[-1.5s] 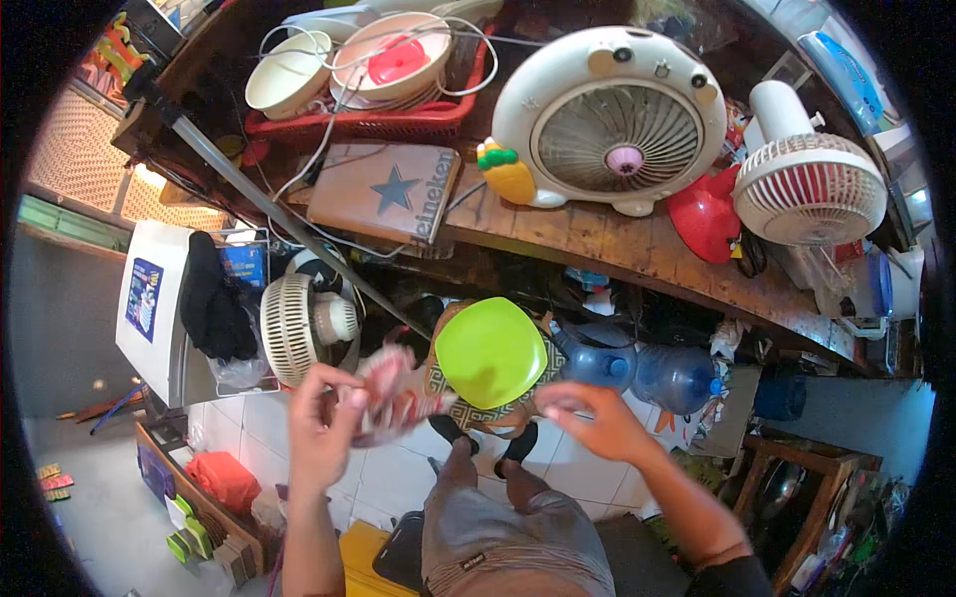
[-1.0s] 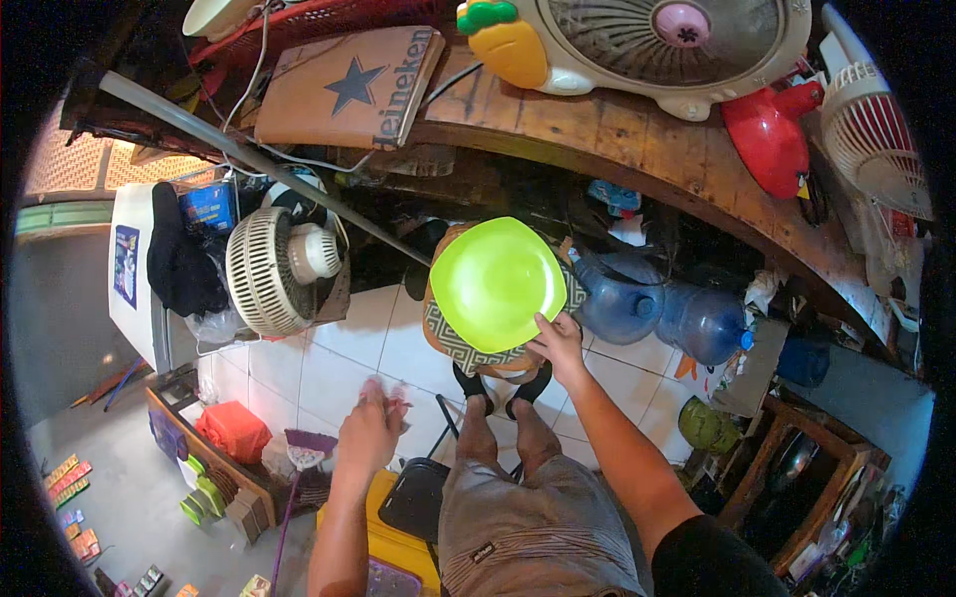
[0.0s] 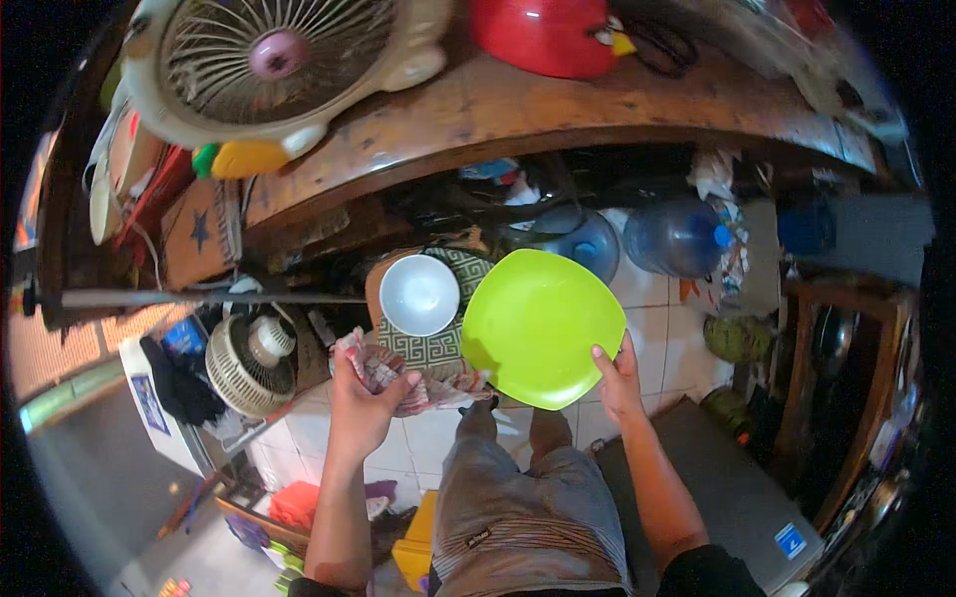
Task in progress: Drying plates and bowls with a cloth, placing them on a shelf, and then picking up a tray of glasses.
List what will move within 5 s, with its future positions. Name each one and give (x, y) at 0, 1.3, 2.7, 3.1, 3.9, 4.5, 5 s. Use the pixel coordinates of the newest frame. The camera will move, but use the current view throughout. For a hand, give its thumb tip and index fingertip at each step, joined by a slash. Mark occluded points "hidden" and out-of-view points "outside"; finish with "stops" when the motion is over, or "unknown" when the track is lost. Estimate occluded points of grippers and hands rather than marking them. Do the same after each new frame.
lime green square plate: (542, 328) (577, 346) (586, 349) (591, 371) (642, 368) (636, 368) (633, 356)
red-striped dish cloth: (406, 379) (599, 363) (618, 369) (625, 347) (648, 307) (626, 380) (597, 316)
left hand: (403, 372)/(373, 349) (564, 390)/(590, 367) (617, 406)/(651, 357) (621, 401)/(650, 343) (649, 379)/(670, 318) (610, 428)/(645, 378) (607, 323)/(607, 315)
right hand: (594, 348)/(603, 320) (609, 393)/(619, 374) (639, 392)/(642, 368) (666, 389)/(647, 373) (706, 379)/(687, 368) (695, 379)/(678, 365) (693, 380)/(681, 357)

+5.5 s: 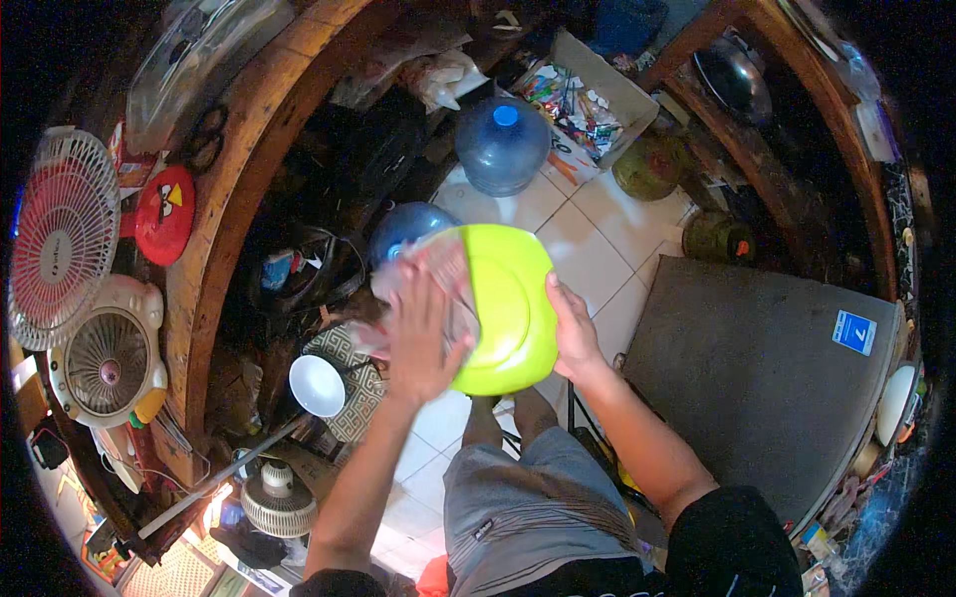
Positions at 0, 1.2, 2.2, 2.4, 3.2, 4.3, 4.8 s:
lime green square plate: (481, 309) (414, 333) (76, 496) (77, 477) (85, 428) stops
red-striped dish cloth: (421, 296) (348, 358) (154, 520) (133, 490) (146, 444) (171, 528) (316, 482)
left hand: (479, 336)/(448, 281) (357, 378)/(351, 365) (138, 516)/(142, 518) (114, 493)/(113, 497) (104, 432)/(98, 420) (167, 520)/(161, 513) (330, 493)/(311, 476)
right hand: (546, 281)/(516, 282) (483, 297)/(456, 289) unknown

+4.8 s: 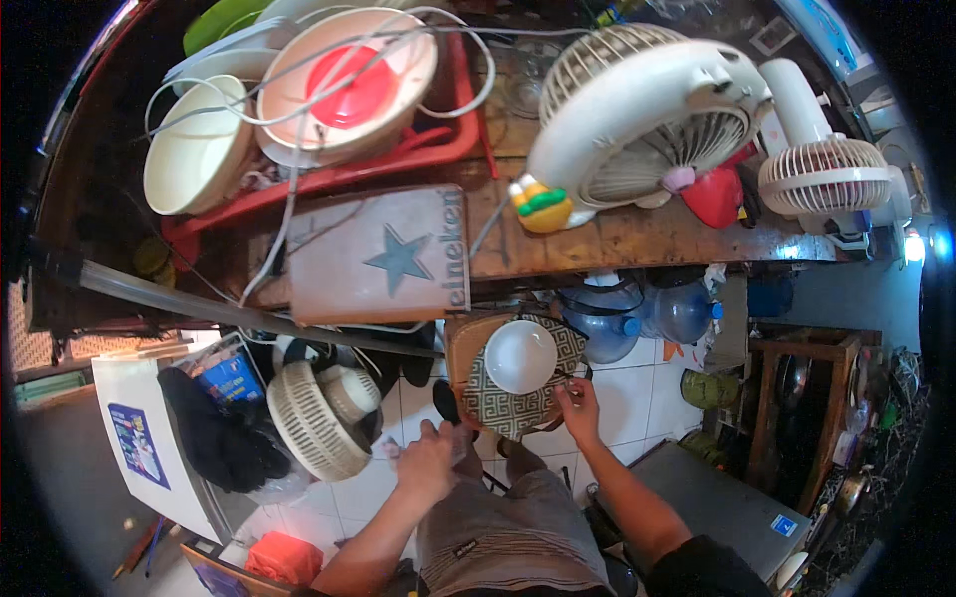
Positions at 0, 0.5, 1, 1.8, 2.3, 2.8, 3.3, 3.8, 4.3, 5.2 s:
red-striped dish cloth: (448, 445) (488, 443) (454, 423) (607, 493) (720, 511) (746, 498) (791, 490) (780, 505) (773, 508) (795, 516)
white bowl with rooster print: (520, 357) (512, 358) (513, 402) (604, 544) (730, 535) (768, 515) (798, 503) (789, 509) (771, 502) (787, 508)
left hand: (464, 467)/(447, 435) (477, 457)/(466, 450) (436, 449)/(443, 447) (591, 551)/(602, 524) (685, 558)/(708, 523) (730, 538)/(754, 496) (763, 548)/(786, 504) (749, 568)/(784, 501) (753, 557)/(780, 491) (792, 530)/(812, 480)
right hand: (555, 388)/(565, 378) (533, 370)/(536, 358) (542, 410)/(543, 378) (636, 506)/(615, 483) (751, 520)/(740, 487) (783, 506)/(771, 479) (807, 497)/(797, 473) (800, 504)/(790, 478) (782, 497)/(766, 477) (808, 481)/(792, 488)

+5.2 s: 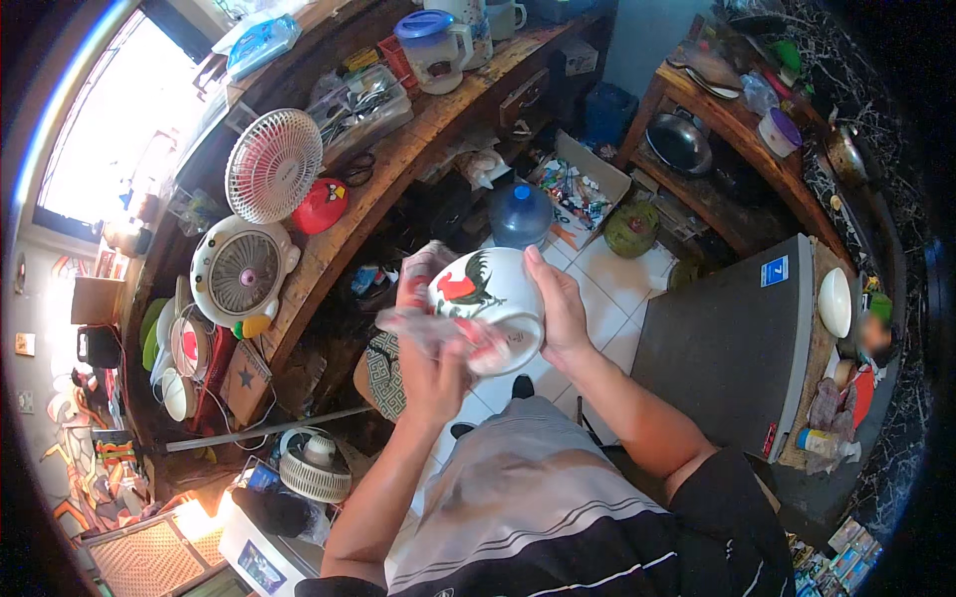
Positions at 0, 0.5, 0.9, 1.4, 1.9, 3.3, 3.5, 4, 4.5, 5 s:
red-striped dish cloth: (441, 321) (466, 311) (478, 313) (481, 322) (450, 304) (373, 348) (322, 419) (192, 397) (214, 377) (189, 374)
white bowl with rooster print: (488, 309) (490, 287) (479, 310) (477, 325) (471, 318) (427, 315) (375, 348) (257, 377) (206, 375) (195, 359)
small red plastic dish: (188, 345) (188, 345) (188, 345) (188, 345) (188, 345) (188, 345) (188, 345) (188, 345) (210, 332) (180, 331)
looped white cable: (183, 357) (183, 357) (183, 357) (183, 357) (183, 357) (183, 357) (183, 357) (183, 357) (201, 320) (173, 312)
left hand: (466, 331)/(428, 277) (484, 336)/(456, 272) (492, 335)/(473, 268) (471, 318)/(466, 261) (506, 338)/(520, 287) (363, 374)/(368, 359) (290, 409)/(312, 385) (188, 384)/(188, 384) (200, 344)/(194, 338) (175, 339)/(169, 331)
right hand: (530, 253)/(515, 279) (538, 240)/(503, 255) (515, 253)/(489, 273) (499, 274)/(478, 277) (513, 271)/(491, 274) (479, 283)/(442, 283) (421, 314)/(400, 312) (287, 346)/(291, 345) (223, 352)/(230, 339) (209, 333)/(215, 318)

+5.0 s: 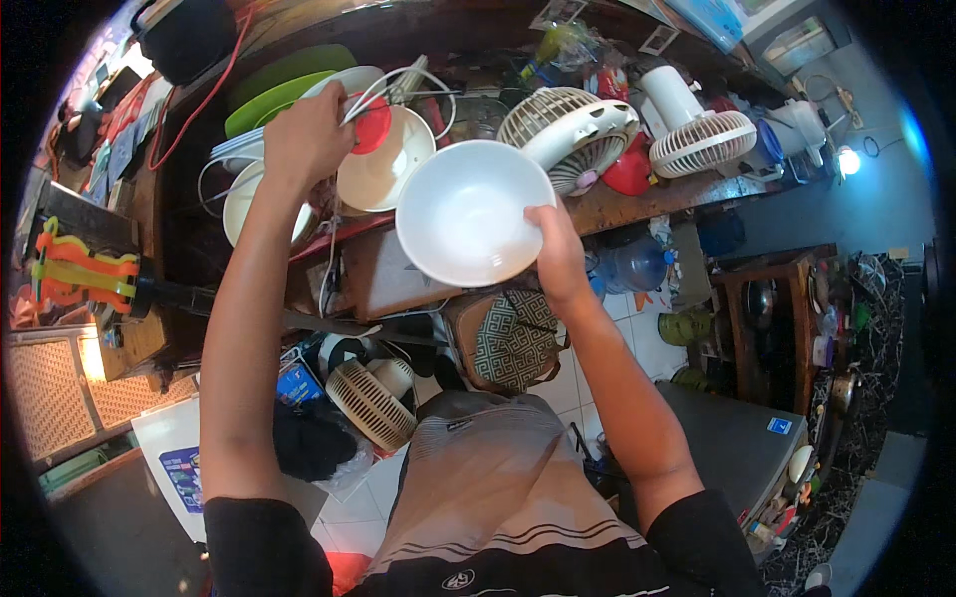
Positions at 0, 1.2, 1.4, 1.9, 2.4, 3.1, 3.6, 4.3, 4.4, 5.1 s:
red-striped dish cloth: (320, 194) (301, 163) (302, 165) (316, 199) (316, 159) (389, 127) (641, 410) (683, 456) (686, 452) (681, 496)
white bowl with rooster print: (475, 213) (389, 144) (385, 150) (386, 157) (386, 157) (386, 157) (386, 157) hidden hidden hidden
small red plastic dish: (367, 124) (345, 97) (345, 99) (368, 143) (399, 158) (399, 158) (399, 158) hidden hidden hidden
looped white cable: (381, 90) (352, 55) (353, 57) (363, 103) (372, 111) hidden hidden hidden hidden hidden
left hand: (347, 128)/(339, 107) (327, 96)/(318, 74) (328, 99)/(318, 79) (355, 148)/(342, 119) (332, 143)/(302, 106) (344, 109)/(337, 73) (653, 396)/(647, 396) (691, 448)/(690, 452) (691, 448)/(692, 451) (681, 511)/(687, 505)
right hand: (535, 202)/(517, 179) (438, 129)/(449, 114) (435, 140)/(449, 118) (436, 177)/(467, 144) (524, 265)/(530, 245) (604, 362)/(606, 347) (672, 441)/(671, 430) (659, 506)/(665, 500) (662, 504)/(669, 499) (588, 556)/(585, 555)

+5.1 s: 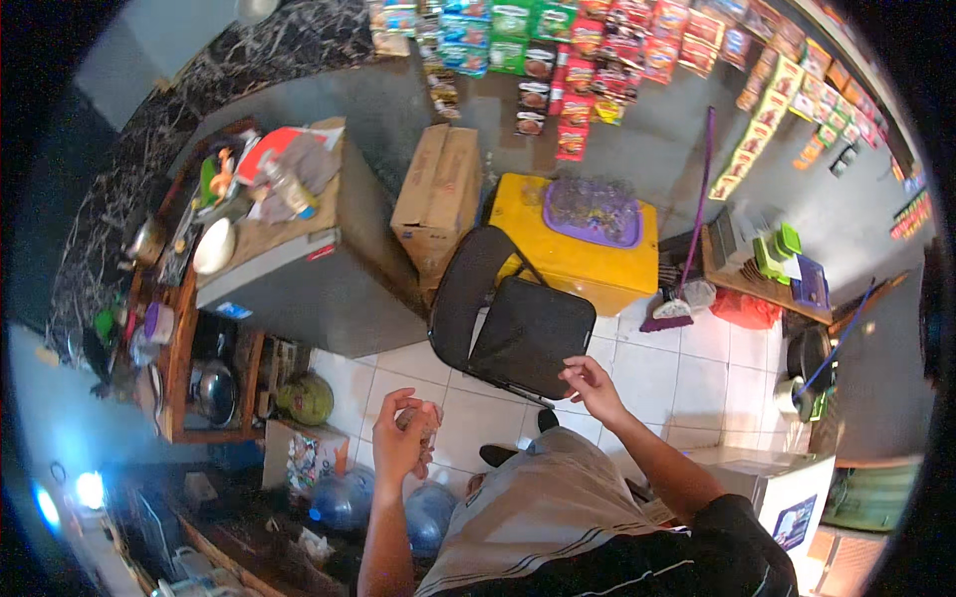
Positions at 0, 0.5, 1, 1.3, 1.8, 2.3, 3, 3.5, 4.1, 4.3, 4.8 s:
red-striped dish cloth: (421, 436) (448, 362) (439, 328) (440, 327) (556, 363) (642, 394) (580, 307) (597, 271) (611, 285) (608, 275) (596, 268)
black folding chair: (508, 321) (508, 321) (506, 320) (504, 325) (572, 358) (653, 369) (675, 387) stops
clear glass mug: hidden (535, 190) (535, 190) (535, 190) (535, 190) (535, 190) (535, 190) (535, 190) (526, 194) (524, 195) (526, 215)
left hand: (427, 407)/(411, 392) (453, 334)/(435, 322) (439, 314)/(417, 296) (440, 314)/(420, 296) (560, 354)/(540, 334) (652, 383)/(625, 367) (579, 296)/(579, 296) (535, 225)/(519, 206) (523, 208)/(512, 186) (520, 209)/(511, 188) (520, 231)/(510, 210)
right hand: (563, 375)/(562, 365) (596, 356)/(598, 357) (567, 355)/(588, 358) (573, 357)/(584, 368) (647, 385)/(648, 400) (703, 383)/(704, 381) (588, 294)/(584, 297) (609, 254)/(611, 265) (622, 269)/(623, 278) (616, 263)/(617, 271) (599, 253)/(600, 258)

